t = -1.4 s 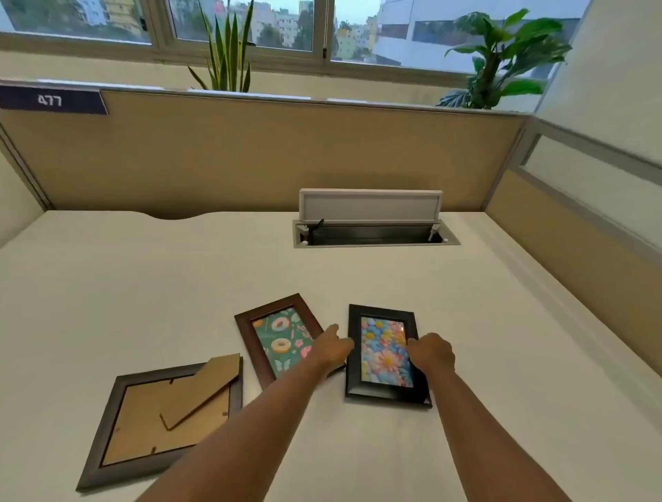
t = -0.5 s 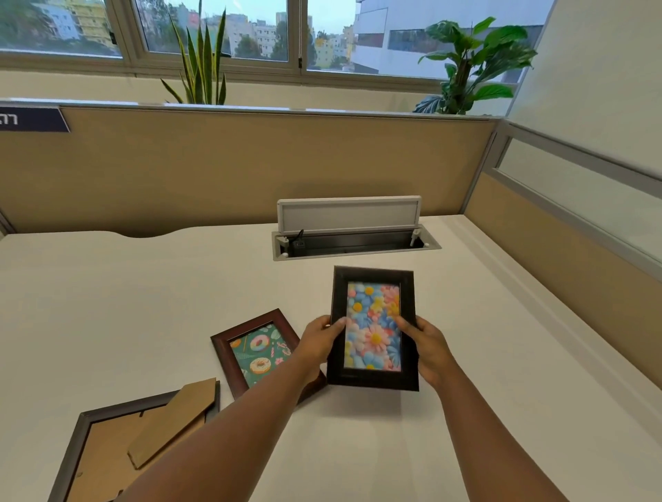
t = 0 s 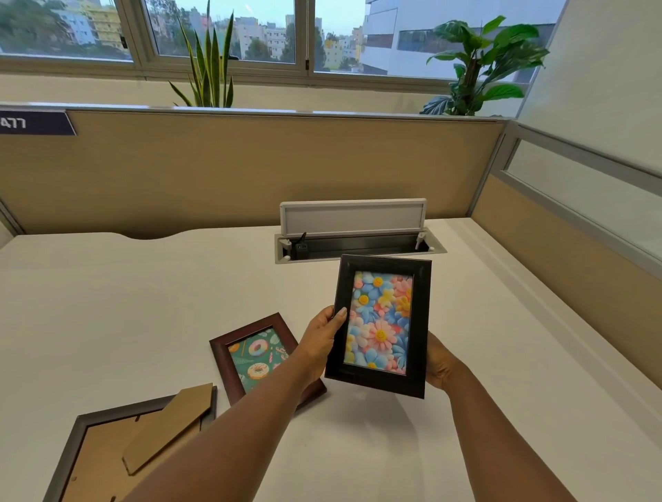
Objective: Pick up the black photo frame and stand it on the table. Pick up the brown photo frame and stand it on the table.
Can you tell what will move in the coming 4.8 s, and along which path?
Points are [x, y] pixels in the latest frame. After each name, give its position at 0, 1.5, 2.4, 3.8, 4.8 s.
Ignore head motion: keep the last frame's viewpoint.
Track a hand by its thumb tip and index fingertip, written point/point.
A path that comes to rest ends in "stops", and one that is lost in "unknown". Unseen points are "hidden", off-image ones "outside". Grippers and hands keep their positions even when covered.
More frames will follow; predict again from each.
black photo frame with flower picture: [380, 324] [395, 333] stops
brown photo frame with donut picture: [261, 361] [261, 361] [267, 365] [267, 346] [278, 342]
left hand: [348, 310]/[357, 315] [360, 340]/[353, 325] [271, 366]/[239, 361] [221, 321]/[258, 342] [228, 304]/[268, 306]
right hand: [400, 321]/[380, 322] [430, 332]/[426, 331] [373, 393]/[376, 398] [301, 352]/[301, 339] [307, 355]/[307, 337]

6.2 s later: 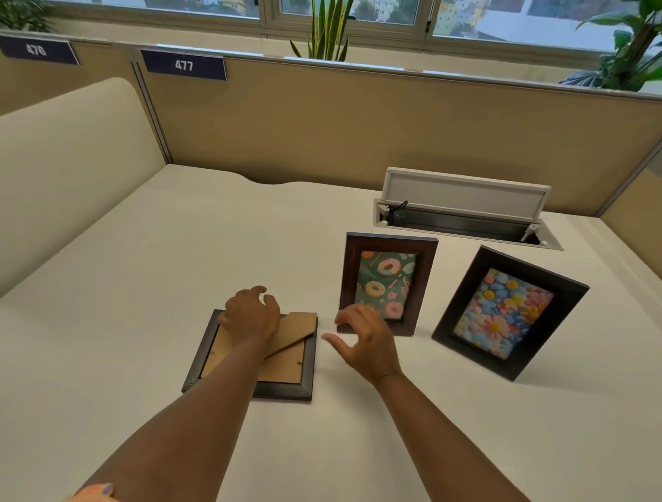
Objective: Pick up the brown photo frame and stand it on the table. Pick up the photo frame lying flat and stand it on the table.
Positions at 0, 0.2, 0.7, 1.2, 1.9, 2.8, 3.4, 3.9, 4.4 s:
brown photo frame with birthday picture: [259, 355] [254, 355] [251, 355] [252, 351] [270, 314] [253, 266] [247, 281] stops
left hand: [263, 295]/[260, 289] [246, 313]/[228, 302] [219, 323]/[203, 321] [215, 328]/[199, 325] [233, 293]/[225, 315] [201, 275]/[240, 286] [202, 260]/[240, 263] [208, 266]/[236, 270] [199, 277]/[217, 284]
right hand: [322, 331]/[337, 322] [289, 374]/[293, 327] [274, 365]/[282, 325] [273, 393]/[269, 354] [278, 359]/[273, 337] [294, 277]/[291, 264] [289, 288]/[283, 276] [291, 289]/[291, 273] [292, 307]/[305, 277]

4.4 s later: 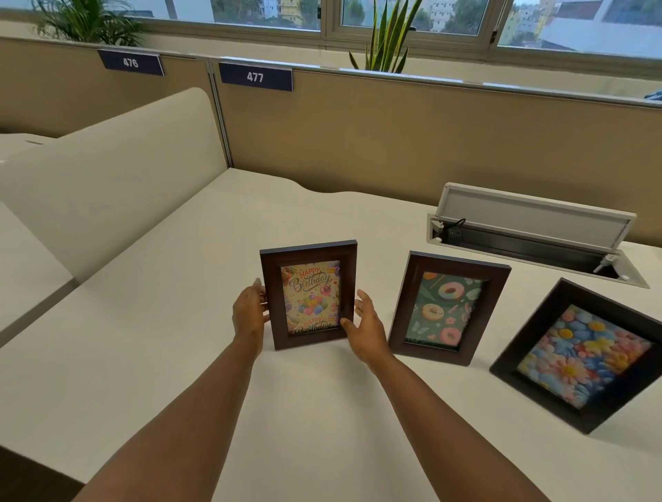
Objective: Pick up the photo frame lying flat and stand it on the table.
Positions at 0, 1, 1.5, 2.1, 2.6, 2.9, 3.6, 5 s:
brown photo frame with birthday picture: [310, 296] [307, 289] [282, 235] [292, 206] [292, 202] [284, 201] [282, 197] [279, 195]
left hand: [258, 281]/[274, 290] [287, 291]/[284, 284] [264, 233]/[264, 229] [277, 207]/[276, 202] [277, 204]/[276, 198] [271, 203]/[270, 199] [267, 211]/[262, 206] [378, 300]/[385, 289]
right hand: [344, 320]/[357, 290] [348, 300]/[348, 288] [315, 261]/[320, 253] [319, 229]/[326, 222] [316, 224]/[323, 218] [311, 221]/[317, 215] [317, 228]/[316, 221] [367, 210]/[359, 207]

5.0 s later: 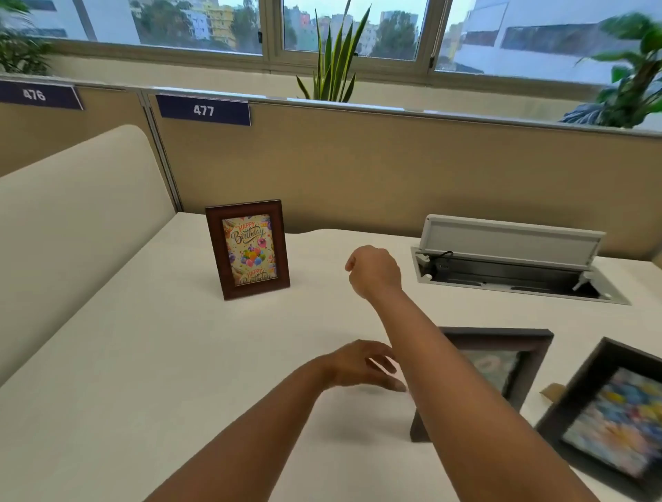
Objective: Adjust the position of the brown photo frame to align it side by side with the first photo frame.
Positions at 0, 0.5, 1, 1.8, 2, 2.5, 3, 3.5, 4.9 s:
brown photo frame with donut picture: [490, 375] [446, 357] [376, 298] [345, 266] [335, 251] [320, 252] stops
left hand: [402, 388]/[403, 364] [423, 356]/[416, 341] [357, 295]/[354, 283] [303, 254]/[333, 261] [315, 284]/[305, 276] [302, 290]/[282, 280] [301, 285]/[283, 281] [293, 286]/[283, 278] [290, 296]/[284, 284]
right hand: [366, 268]/[354, 263] [488, 262]/[475, 256] [412, 333]/[405, 319] [370, 297]/[364, 285] [356, 286]/[353, 271] [344, 280]/[343, 270] [346, 275]/[350, 263] [345, 273]/[351, 260] [346, 277]/[352, 266]

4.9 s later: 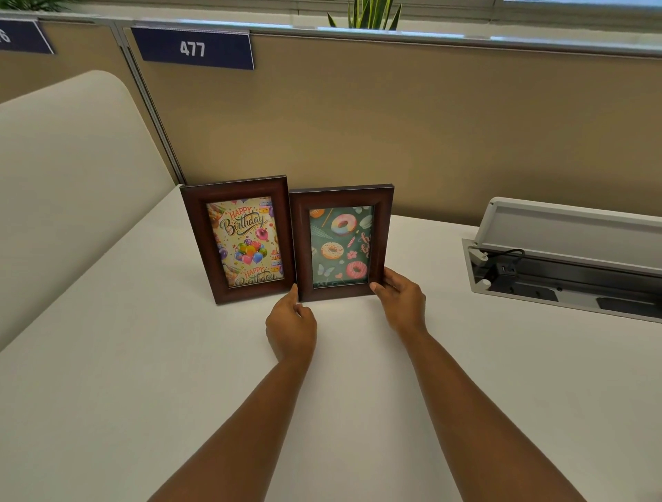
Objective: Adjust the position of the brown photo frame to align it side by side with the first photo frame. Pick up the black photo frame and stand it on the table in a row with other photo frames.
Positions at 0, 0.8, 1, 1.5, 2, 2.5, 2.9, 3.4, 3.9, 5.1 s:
black photo frame with flower picture: outside outside outside outside outside [634, 420] [509, 311] [444, 272] [418, 257] [409, 252]
left hand: [296, 306]/[290, 287] [298, 309]/[287, 287] [298, 308]/[288, 287] [312, 317]/[302, 292] outside outside [541, 338]/[521, 312] [443, 335]/[423, 311] [407, 301]/[385, 286] [393, 316]/[378, 286]
right hand: [373, 284]/[382, 267] [357, 291]/[377, 267] [356, 290]/[379, 265] [421, 293]/[414, 282] outside outside [649, 402]/[638, 361] [529, 311]/[519, 291] [479, 277]/[475, 261] [472, 285]/[472, 274]

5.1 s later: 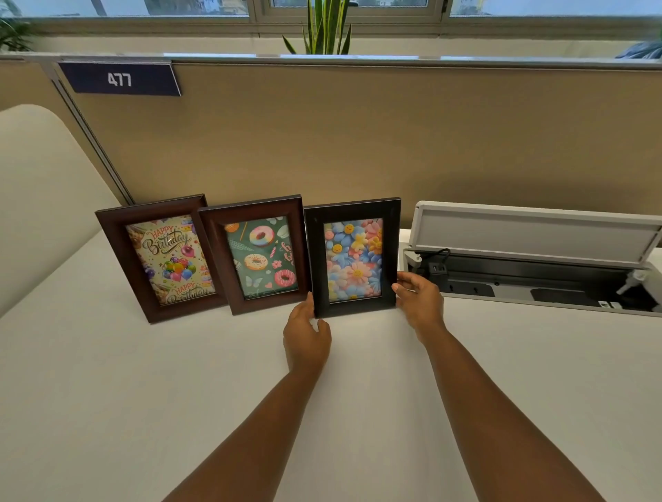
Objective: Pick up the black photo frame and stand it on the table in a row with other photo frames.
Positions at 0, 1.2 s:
left hand: [319, 321]/[306, 294] [333, 327]/[313, 295]

